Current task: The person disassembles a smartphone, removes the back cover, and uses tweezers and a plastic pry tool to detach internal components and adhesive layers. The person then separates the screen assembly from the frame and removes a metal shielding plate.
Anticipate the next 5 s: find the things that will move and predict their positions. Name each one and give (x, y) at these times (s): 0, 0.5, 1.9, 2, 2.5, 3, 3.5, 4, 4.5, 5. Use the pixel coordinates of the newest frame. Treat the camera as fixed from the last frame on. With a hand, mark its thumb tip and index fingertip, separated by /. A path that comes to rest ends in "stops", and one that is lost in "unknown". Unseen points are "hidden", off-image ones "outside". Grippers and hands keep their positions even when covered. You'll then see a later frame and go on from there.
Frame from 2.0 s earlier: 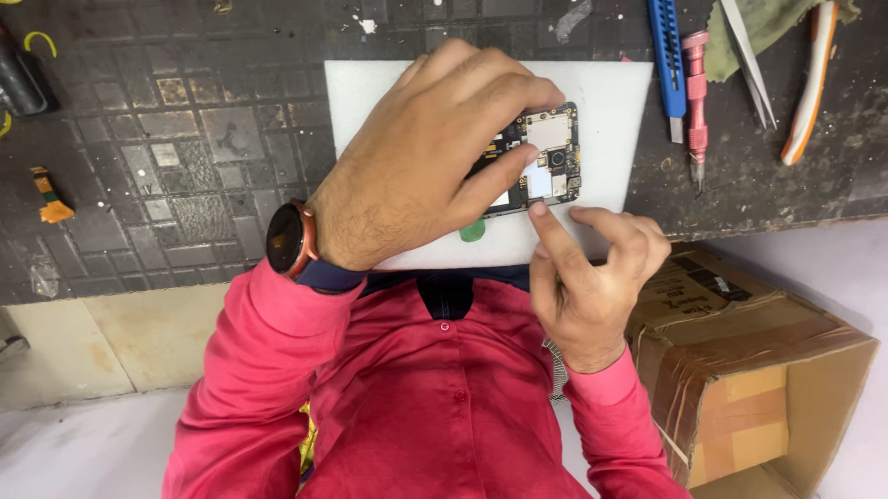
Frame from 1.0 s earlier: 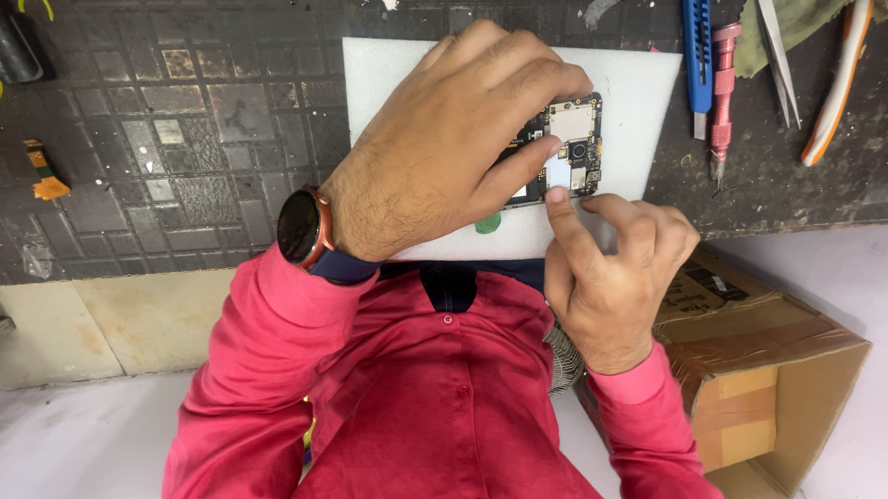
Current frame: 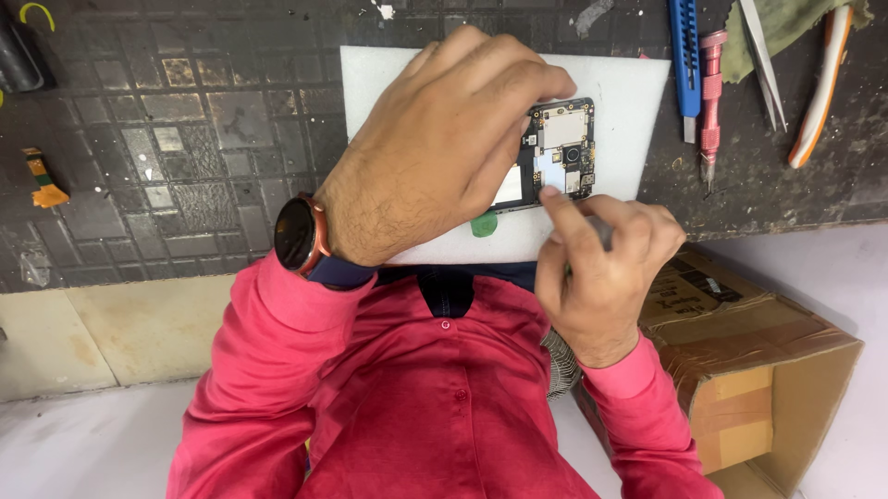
opened smartphone with exposed circuit board: (527, 164) (521, 164) (512, 161) (514, 158) (510, 161) (501, 158) (502, 164) (497, 177) (499, 167) (508, 180)
metal tweezers: (762, 53) (762, 53) (762, 53) (762, 53) (762, 53) (814, 16) (838, 167) (663, 180) (652, 184) (659, 179)
left hand: (501, 130)/(546, 93) (509, 132)/(540, 96) (493, 144)/(513, 117) (488, 147)/(517, 113) (486, 145)/(509, 127) (504, 186)/(515, 114) (500, 226)/(525, 114) (495, 234)/(525, 124) (513, 176)/(522, 124) (521, 144)/(523, 125)
right hand: (566, 231)/(547, 190) (562, 201)/(556, 154) (559, 185)/(570, 140) (556, 182)/(573, 136) (779, 138)/(791, 104) (790, 118)/(811, 61) (740, 149)/(774, 156) (592, 152)/(631, 153) (583, 158)/(620, 165) (592, 150)/(630, 165)

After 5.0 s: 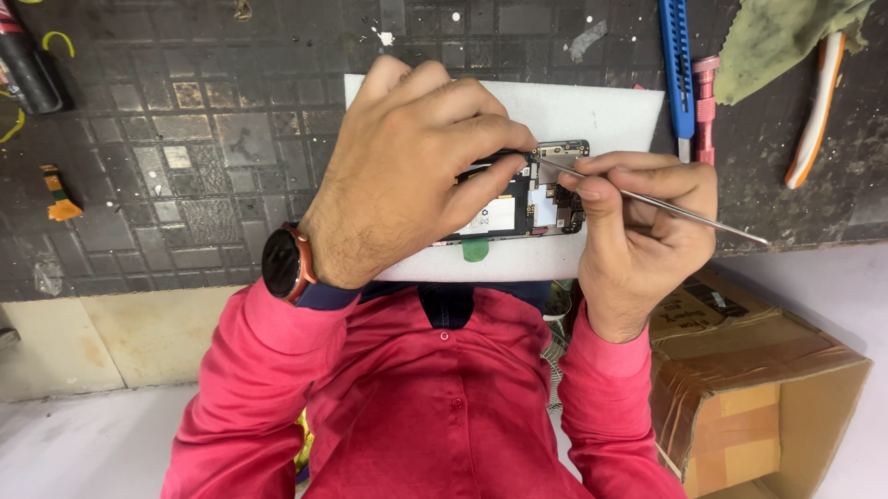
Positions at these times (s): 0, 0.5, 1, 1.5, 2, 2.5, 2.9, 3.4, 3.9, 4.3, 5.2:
left hand: (520, 163)/(523, 145) (523, 158)/(517, 153) (529, 156)/(517, 149) (529, 155)/(519, 149) (527, 152)/(519, 145) (522, 149)/(514, 146) (523, 149)/(512, 146) (517, 148)/(506, 148) stops
right hand: (589, 169)/(627, 183) (594, 170)/(631, 178) (601, 168)/(642, 172) (593, 167)/(634, 172) (594, 166)/(635, 171) (592, 169)/(631, 179) (589, 168)/(627, 182) (599, 172)/(640, 183) (591, 170)/(631, 187) stops

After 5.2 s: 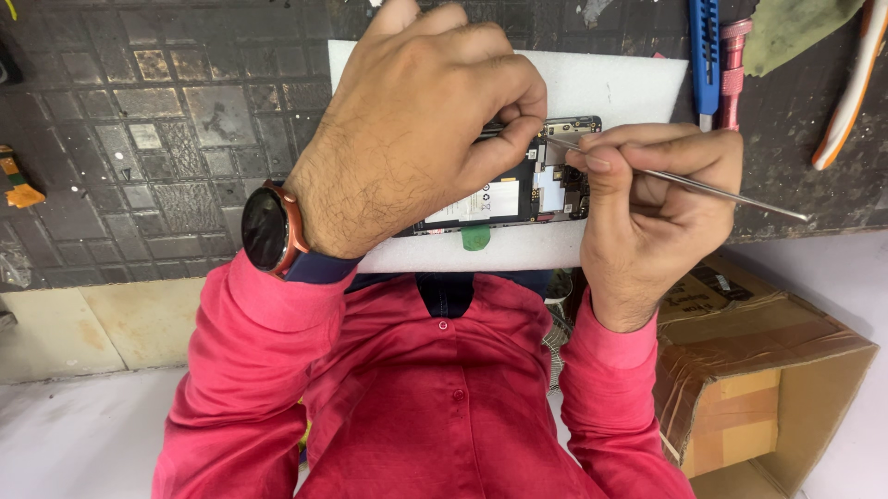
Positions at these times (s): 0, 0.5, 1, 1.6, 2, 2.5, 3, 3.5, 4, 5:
metal tweezers: (676, 177) (672, 177) (668, 182) (706, 155) (705, 155) (705, 159) (690, 155) (646, 184) stops
left hand: (516, 121)/(505, 122) (515, 124)/(506, 122) (516, 122)/(509, 120) (523, 127)/(519, 113) (527, 117)/(507, 110) (517, 119)/(505, 105) (511, 115)/(499, 101) (515, 120)/(501, 107) (517, 119)/(497, 113) (522, 125)/(511, 103)
right hand: (603, 138)/(645, 157) (605, 140)/(644, 157) (593, 141)/(634, 150) (650, 126)/(673, 137) (646, 128)/(670, 138) (641, 129)/(668, 139) (607, 135)/(654, 135) (579, 152)/(626, 163) (578, 149)/(625, 163) (579, 147)/(627, 156)

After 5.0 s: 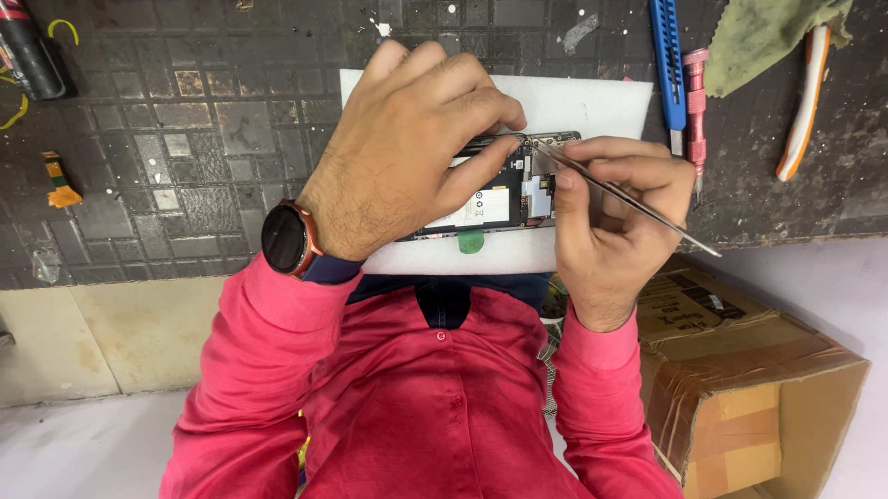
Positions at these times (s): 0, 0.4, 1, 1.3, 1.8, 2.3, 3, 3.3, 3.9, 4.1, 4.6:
opened smartphone with exposed circuit board: (497, 189) (496, 188) (496, 186) (496, 187) (497, 189) (492, 200) (487, 173) stops
metal tweezers: (624, 195) (616, 199) (627, 199) (610, 199) (598, 207) (605, 228) (607, 195) (600, 195) (601, 193) (604, 198) (611, 203)
left hand: (511, 146)/(501, 128) (511, 146)/(500, 130) (498, 140)/(508, 117) (494, 139)/(506, 118) (496, 135)/(505, 118) (508, 156)/(513, 128) (498, 124)/(490, 117) (499, 121)/(493, 111) (500, 126)/(506, 105) (499, 129)/(502, 111) (504, 132)/(504, 113)
right hand: (562, 166)/(604, 173) (559, 161)/(597, 175) (565, 162)/(603, 174) (552, 159)/(593, 169) (545, 160)/(584, 171) (552, 182)/(587, 190) (556, 156)/(595, 161) (550, 160)/(588, 160) (556, 158)/(591, 166) (556, 162)/(593, 171) (558, 163)/(602, 170)

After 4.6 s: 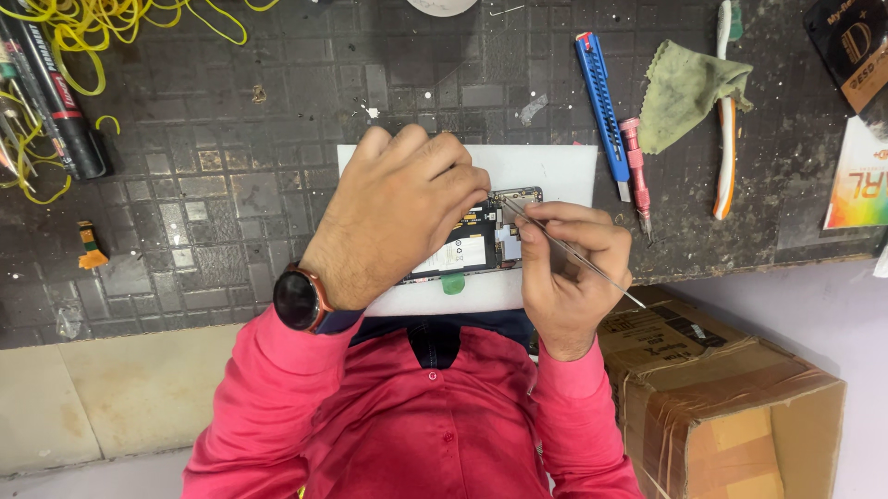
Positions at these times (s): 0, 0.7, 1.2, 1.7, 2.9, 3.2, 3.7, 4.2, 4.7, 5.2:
opened smartphone with exposed circuit board: (466, 237) (470, 228) (473, 234) (480, 229) (516, 250) (599, 214) (833, 94) outside outside hidden
metal tweezers: (572, 252) (588, 249) (593, 261) (680, 306) hidden hidden hidden hidden hidden (631, 117)
blue Samsung smartphone: hidden hidden hidden hidden outside outside (152, 219) (178, 176) (176, 168) (188, 170)
left hand: (479, 198)/(478, 183) (480, 272)/(474, 174) (474, 276)/(464, 192) (475, 267)/(473, 188) (529, 384)/(481, 237) (439, 427)/(337, 358) (291, 292)/(166, 229) (290, 253)/(185, 196) (299, 258)/(186, 186) unknown
right hand: (526, 220)/(561, 226) (531, 219)/(568, 218) (549, 232)/(577, 230) (709, 315)/(658, 272) (572, 230)/(541, 231) (651, 210)/(618, 215) outside/(855, 107) outside outside (603, 152)/(642, 137)

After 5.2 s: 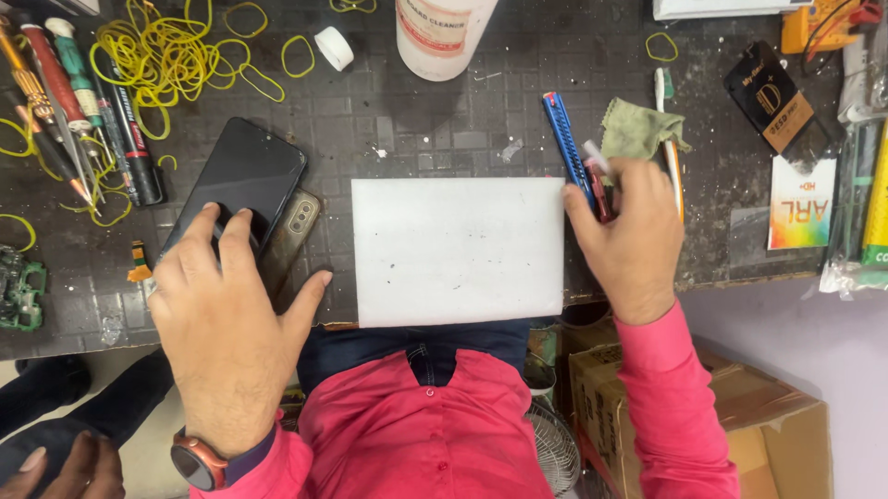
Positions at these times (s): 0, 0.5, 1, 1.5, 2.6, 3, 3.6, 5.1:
metal tweezers: (597, 157) (652, 136) (686, 143) (680, 146) (655, 162) stops
blue Samsung smartphone: (242, 202) (250, 204) (258, 207) (317, 234) (499, 267) (491, 264) (433, 223) (80, 326)
blue utility knife: (566, 150) (646, 94) (681, 87) (674, 99) stops
pink precision screwdriver: (599, 197) (678, 128) (722, 124) (702, 150) stops
green cleaning cloth: (635, 130) (690, 98) (749, 90) (741, 91) stops
white and orange toothbrush: (670, 150) (691, 70) (746, 139) (728, 151) stops
right hand: (580, 187)/(610, 174) (657, 150)/(678, 135) (674, 157)/(692, 137) (677, 169)/(682, 152) (643, 195)/(659, 166) (480, 365)/(525, 270) (468, 308)/(473, 290) (280, 259)/(268, 244)

